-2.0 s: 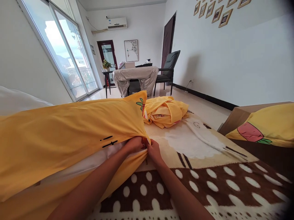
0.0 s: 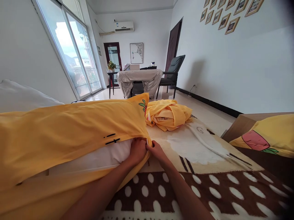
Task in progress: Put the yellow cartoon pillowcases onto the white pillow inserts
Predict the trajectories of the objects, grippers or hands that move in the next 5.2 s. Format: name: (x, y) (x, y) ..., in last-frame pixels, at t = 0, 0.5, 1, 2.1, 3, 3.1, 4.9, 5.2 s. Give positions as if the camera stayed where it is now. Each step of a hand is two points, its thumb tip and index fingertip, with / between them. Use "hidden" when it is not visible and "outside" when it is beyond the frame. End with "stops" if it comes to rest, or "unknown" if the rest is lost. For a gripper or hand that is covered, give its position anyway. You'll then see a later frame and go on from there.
yellow cartoon pillowcase: (83, 136) (83, 136) (84, 135) (96, 132) (94, 133) (93, 132) (122, 163) (177, 153)
white pillow insert: (92, 160) (92, 159) (91, 159) (81, 151) (74, 155) (73, 152) hidden hidden
left hand: (146, 144)/(147, 147) (147, 145)/(148, 146) (147, 145)/(147, 143) (126, 124)/(130, 125) unknown
right hand: (146, 146)/(147, 145) (150, 147)/(150, 152) (148, 147)/(149, 151) (155, 139)/(155, 140) (161, 150)/(161, 153) (159, 150)/(156, 149) unknown

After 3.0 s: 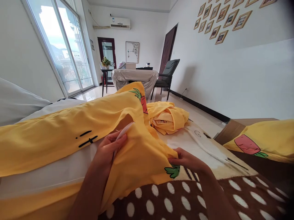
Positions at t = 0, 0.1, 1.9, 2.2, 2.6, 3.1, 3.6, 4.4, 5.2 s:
yellow cartoon pillowcase: (90, 141) (90, 141) (157, 210) (220, 182) (160, 136) (145, 153) (134, 155) (129, 158) (130, 160)
white pillow insert: (62, 171) (62, 172) hidden hidden hidden (137, 131) (129, 130) (124, 133) (126, 133)
right hand: (169, 159)/(168, 162) (167, 160)/(163, 158) unknown

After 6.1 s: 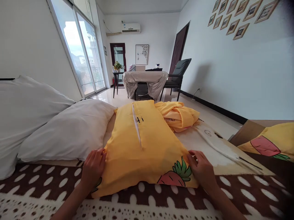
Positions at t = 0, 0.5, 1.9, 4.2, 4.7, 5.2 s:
yellow cartoon pillowcase: (140, 148) (141, 145) (141, 143) (141, 173) (130, 142) (93, 44)
white pillow insert: (137, 126) (136, 127) (135, 127) (138, 152) hidden hidden
left hand: (107, 155)/(107, 154) (131, 174)/(136, 170) (147, 176)/(150, 176) (112, 199)/(116, 190) unknown
right hand: (188, 154)/(188, 156) (156, 172)/(151, 169) (134, 151)/(136, 139) (190, 188)/(182, 185) unknown

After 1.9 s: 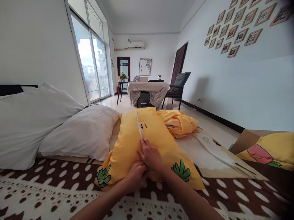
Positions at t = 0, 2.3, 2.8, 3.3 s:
yellow cartoon pillowcase: (145, 144) (146, 167) (140, 135) (129, 76)
white pillow insert: (140, 130) (143, 149) hidden hidden
left hand: (150, 172)/(152, 173) (124, 181)/(124, 179) unknown
right hand: (139, 150)/(140, 140) (186, 179)/(180, 181) unknown

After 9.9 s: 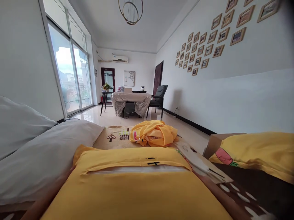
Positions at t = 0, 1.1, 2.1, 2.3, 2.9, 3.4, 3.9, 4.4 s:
yellow cartoon pillowcase: hidden (140, 179) (136, 177) (135, 175) (128, 184) stops

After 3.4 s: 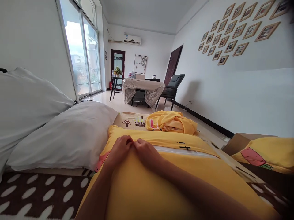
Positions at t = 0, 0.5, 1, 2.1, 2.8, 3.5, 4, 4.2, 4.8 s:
left hand: (131, 142)/(132, 145) (127, 141)/(128, 146) (127, 142)/(127, 146) (125, 147)/(124, 150) (129, 146)/(131, 146) (131, 145)/(134, 146) (133, 143)/(132, 148) (132, 140)/(133, 146) (132, 140)/(132, 144)
right hand: (139, 148)/(134, 149) (133, 146)/(131, 148) (131, 146)/(132, 147) (130, 147)/(130, 149) (138, 145)/(139, 148) (136, 150)/(136, 152) (137, 151)/(136, 152) (136, 151)/(135, 151) (140, 145)/(141, 148)

